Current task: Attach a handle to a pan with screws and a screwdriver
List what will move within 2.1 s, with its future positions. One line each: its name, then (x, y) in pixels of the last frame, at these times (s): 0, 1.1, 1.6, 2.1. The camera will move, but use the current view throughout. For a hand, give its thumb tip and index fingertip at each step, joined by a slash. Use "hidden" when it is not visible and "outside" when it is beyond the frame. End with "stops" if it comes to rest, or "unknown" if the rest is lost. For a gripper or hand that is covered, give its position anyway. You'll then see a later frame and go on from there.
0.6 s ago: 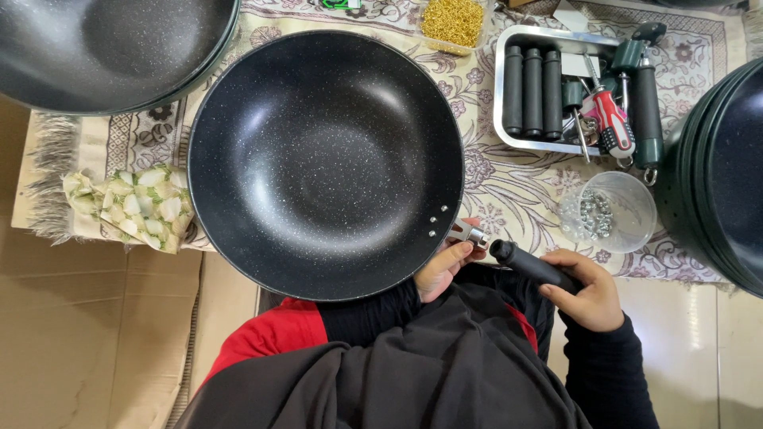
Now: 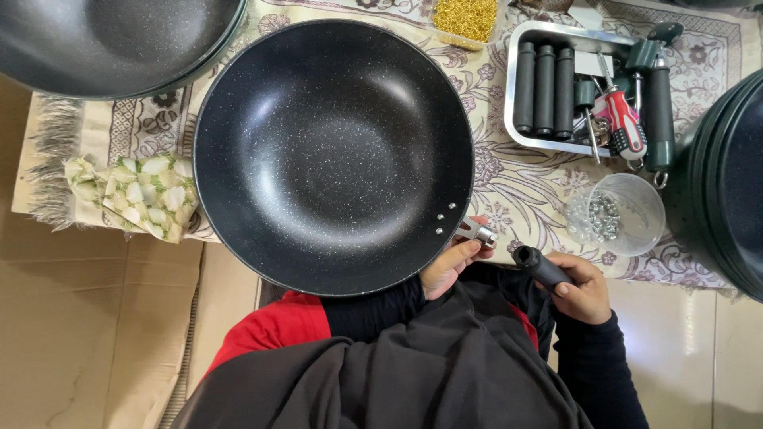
right hand: (558, 287)/(549, 258) (544, 278)/(546, 253) stops

